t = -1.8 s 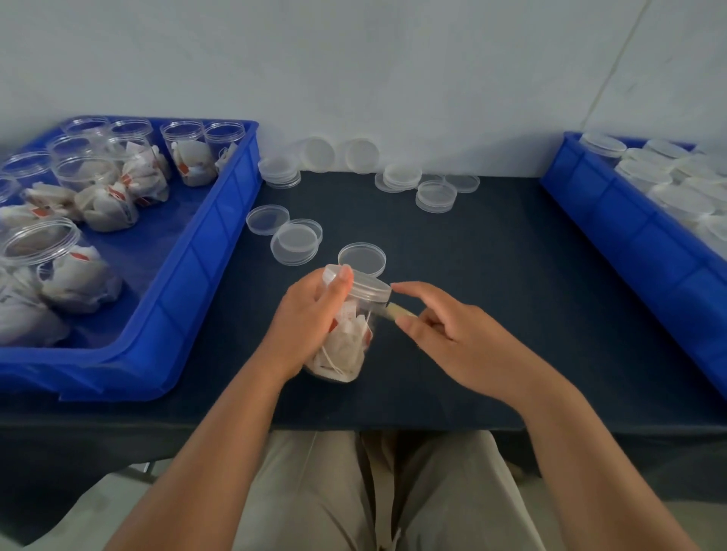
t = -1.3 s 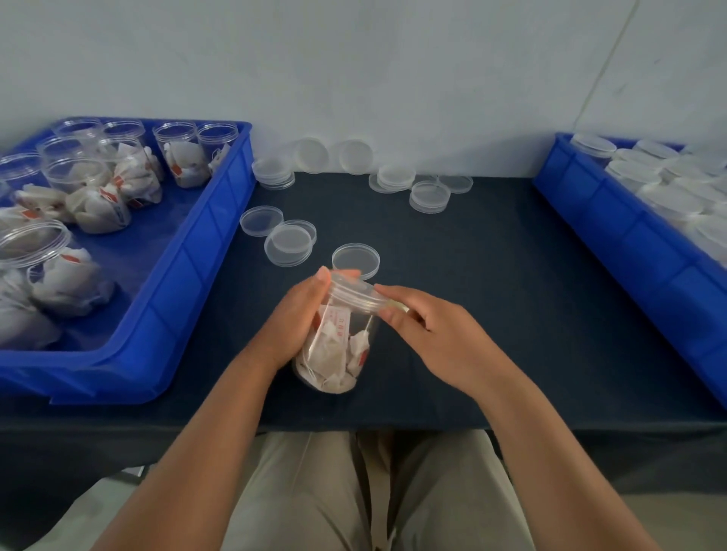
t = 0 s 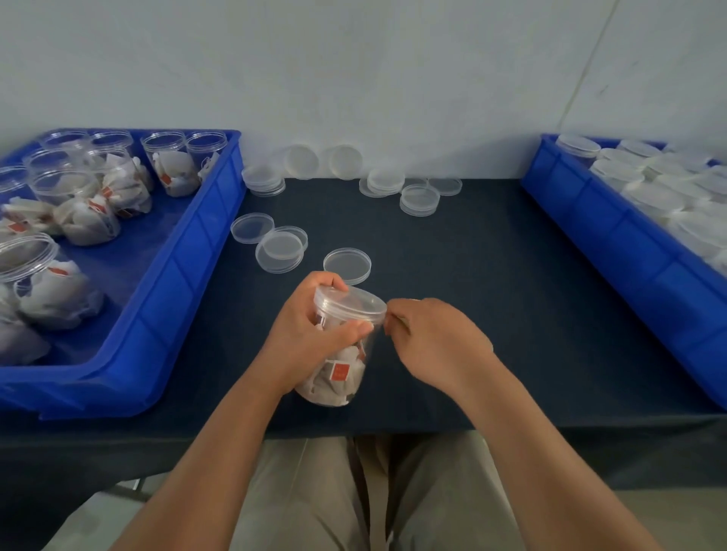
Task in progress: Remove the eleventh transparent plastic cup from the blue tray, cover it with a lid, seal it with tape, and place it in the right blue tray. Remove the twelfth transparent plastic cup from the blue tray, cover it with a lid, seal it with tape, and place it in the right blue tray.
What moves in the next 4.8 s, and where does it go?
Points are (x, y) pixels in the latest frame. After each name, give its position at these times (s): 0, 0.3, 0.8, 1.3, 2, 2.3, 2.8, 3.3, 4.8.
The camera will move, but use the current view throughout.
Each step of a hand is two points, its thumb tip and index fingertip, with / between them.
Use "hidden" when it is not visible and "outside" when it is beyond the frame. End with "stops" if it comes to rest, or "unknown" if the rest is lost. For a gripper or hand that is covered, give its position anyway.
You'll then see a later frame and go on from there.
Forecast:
clear lidded plastic cup with tea bags: (340, 347) (325, 334) (341, 341) (341, 359) (394, 360) (630, 264) outside outside hidden
yellowish tape roll: hidden (439, 317) (423, 323) stops
left hand: (364, 326)/(348, 289) (355, 312)/(338, 278) (329, 282)/(354, 283) (333, 286)/(364, 297) (368, 292)/(386, 260) (318, 267)/(343, 253) (309, 292)/(318, 289) (319, 302)/(327, 298) (84, 278)/(62, 242)
right hand: (392, 313)/(396, 336) (388, 319)/(380, 312) (384, 357)/(376, 329) (363, 297)/(351, 275) (371, 364)/(377, 283) (629, 253)/(655, 172) outside (722, 244)/outside (359, 345)/(370, 352)

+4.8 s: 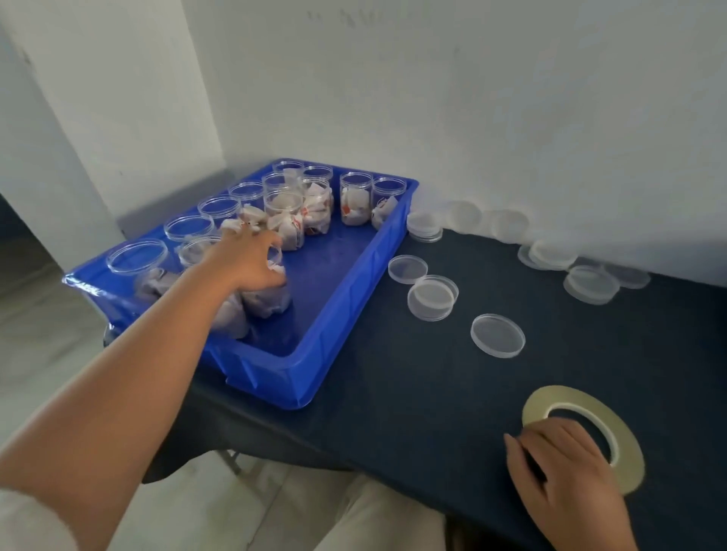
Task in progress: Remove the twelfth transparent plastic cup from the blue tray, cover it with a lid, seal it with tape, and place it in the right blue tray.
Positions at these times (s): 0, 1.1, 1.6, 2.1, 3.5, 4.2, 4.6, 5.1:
clear plastic cup with tea bags: (218, 291) (283, 220) (383, 299) (508, 397) (510, 396) (525, 419) (539, 436) (532, 426)
clear plastic cup with tea bags: (262, 282) (314, 286) stops
round translucent plastic lid: (431, 300) (431, 300) (431, 300) (431, 300) (520, 359) (539, 394) (545, 405) (532, 398)
left hand: (284, 281)/(277, 249) (267, 214)/(309, 181) unknown
right hand: (512, 434)/(517, 444) (519, 431)/(522, 446) (492, 443)/(541, 386) (494, 439)/(542, 394) (493, 430)/(519, 389) (485, 431)/(517, 387) (491, 435)/(514, 401) (496, 427)/(522, 391)

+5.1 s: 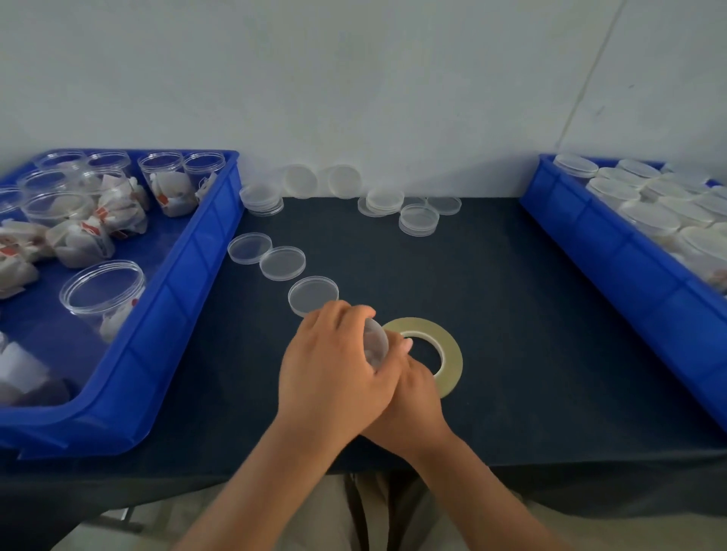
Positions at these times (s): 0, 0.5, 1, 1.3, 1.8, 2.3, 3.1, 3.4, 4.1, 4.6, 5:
yellowish tape roll: (421, 356) (421, 356) (436, 371) (461, 366) (461, 345) (433, 362) (400, 351) (395, 365) (391, 358) stops
clear plastic cup with tea bags: (363, 366) (358, 364) (351, 349) (316, 321) (324, 337) (324, 337) (323, 336) (337, 355) (334, 359) (324, 366) (332, 375)
round translucent plastic lid: (358, 341) (354, 339) (345, 317) (299, 287) (325, 313) (325, 313) (326, 311) (343, 312) (343, 314) (339, 320) (345, 325)
left hand: (411, 340)/(370, 309) (397, 355)/(379, 315) (379, 342)/(353, 277) (322, 298)/(297, 252) (378, 354)/(358, 275) (400, 367)/(397, 353) (360, 351)/(295, 291) (342, 318)/(320, 271) (349, 320)/(336, 290) (315, 304)/(339, 294) (313, 307)/(337, 298)
right hand: (337, 378)/(355, 336) (327, 400)/(355, 321) (404, 403)/(435, 401) (421, 390)/(452, 390) (424, 384)/(454, 380) (413, 395)/(434, 391) (390, 345)/(388, 359) (389, 340)/(384, 361) (375, 335)/(366, 342) (387, 337)/(376, 321) (376, 336)/(364, 312)

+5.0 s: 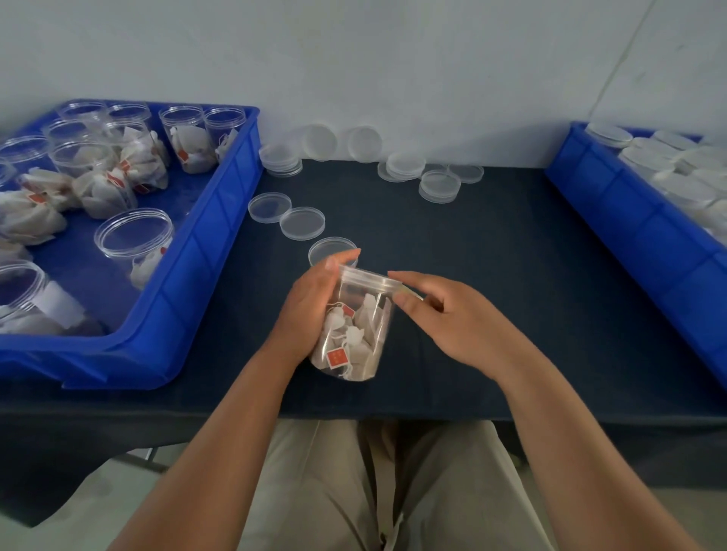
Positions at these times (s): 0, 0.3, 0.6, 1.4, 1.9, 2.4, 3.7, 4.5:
yellowish tape roll: (415, 307) (415, 306) (417, 304) (413, 298) (411, 295) (421, 291) (421, 299) (422, 299)
clear plastic cup with tea bags: (356, 325) (360, 322) (356, 307) (362, 320) (360, 310) (362, 311) (360, 319) (353, 334)
left hand: (337, 261)/(360, 255) (368, 273)/(344, 249) (378, 275)/(345, 241) (352, 265)/(344, 246) (364, 262)/(359, 245) (352, 259)/(368, 265) (356, 261)/(355, 238) (356, 259)/(380, 287)
right hand: (399, 291)/(387, 269) (387, 305)/(388, 276) (394, 314)/(403, 268) (409, 288)/(402, 272) (417, 300)/(404, 270) (402, 294)/(395, 266) (397, 301)/(392, 270) (409, 304)/(391, 277)

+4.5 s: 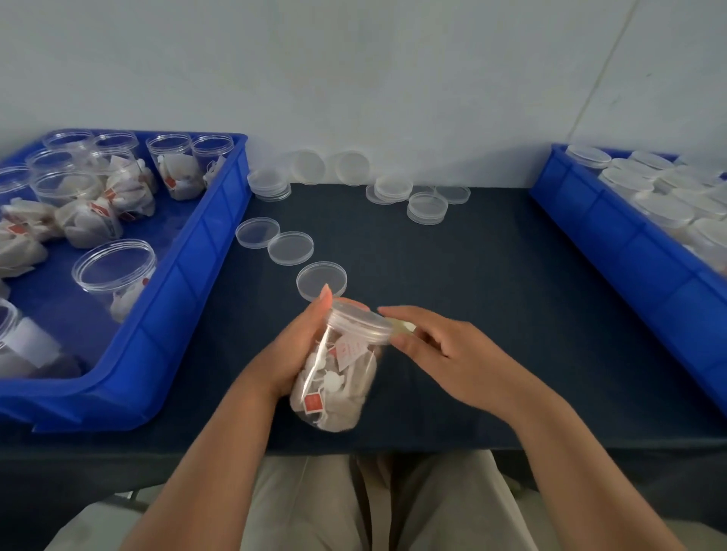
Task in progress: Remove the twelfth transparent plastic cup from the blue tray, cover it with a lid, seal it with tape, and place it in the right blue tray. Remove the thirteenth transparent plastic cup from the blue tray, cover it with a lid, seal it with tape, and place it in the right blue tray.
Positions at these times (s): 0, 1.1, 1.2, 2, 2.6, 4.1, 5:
yellowish tape roll: (409, 328) (417, 336) (416, 333) (443, 323) stops
clear plastic cup with tea bags: (340, 367) (347, 349) (349, 351) (346, 346) (345, 349) (381, 369) outside
round translucent plastic lid: (359, 320) (360, 305) (363, 307) (344, 299) (344, 301) (395, 332) outside
left hand: (342, 289)/(368, 314) (400, 323)/(355, 287) (403, 323)/(355, 288) (359, 301)/(339, 286) (342, 295)/(339, 287) (331, 321)/(357, 330) (346, 329)/(371, 341)
right hand: (397, 334)/(378, 305) (398, 327)/(384, 326) (402, 325)/(387, 326) (402, 335)/(394, 307) (365, 303)/(361, 272) (369, 366)/(392, 305) outside

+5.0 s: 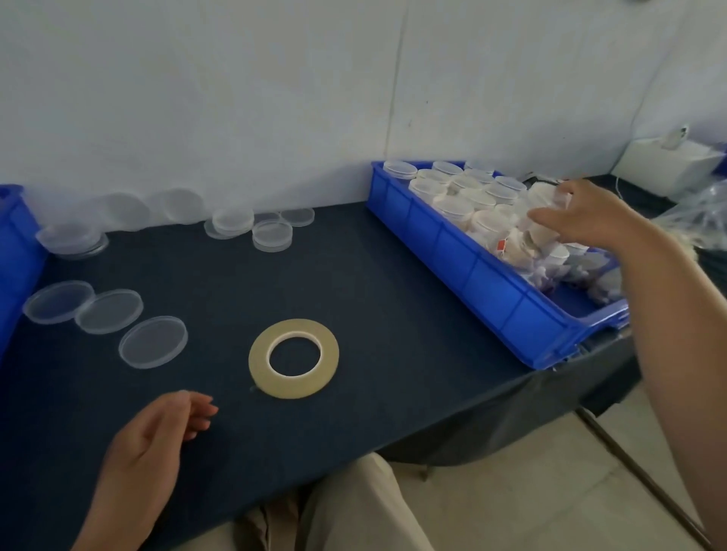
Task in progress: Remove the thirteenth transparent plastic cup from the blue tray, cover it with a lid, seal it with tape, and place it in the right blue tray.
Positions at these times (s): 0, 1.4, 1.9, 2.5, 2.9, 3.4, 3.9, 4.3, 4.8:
clear plastic cup with tea bags: outside outside outside outside (89, 356) (222, 381) (221, 383) (222, 397) (234, 391)
round translucent plastic lid: (153, 342) (153, 342) (153, 342) (153, 342) (153, 342) (153, 342) (167, 341) (175, 368) (219, 370)
left hand: (172, 394)/(208, 396) (206, 405)/(214, 404) outside/(5, 407) outside (109, 380)/(70, 387) (159, 346)/(160, 308) (160, 351)/(133, 306) (199, 384)/(177, 297) (267, 401)/(254, 322)
right hand: (523, 216)/(550, 202) (300, 315)/(306, 334) (232, 407)/(246, 397) (240, 394)/(250, 391) (199, 437)/(229, 353) (194, 443)/(236, 349) (194, 444)/(236, 352) (190, 452)/(227, 362) (196, 432)/(228, 378)

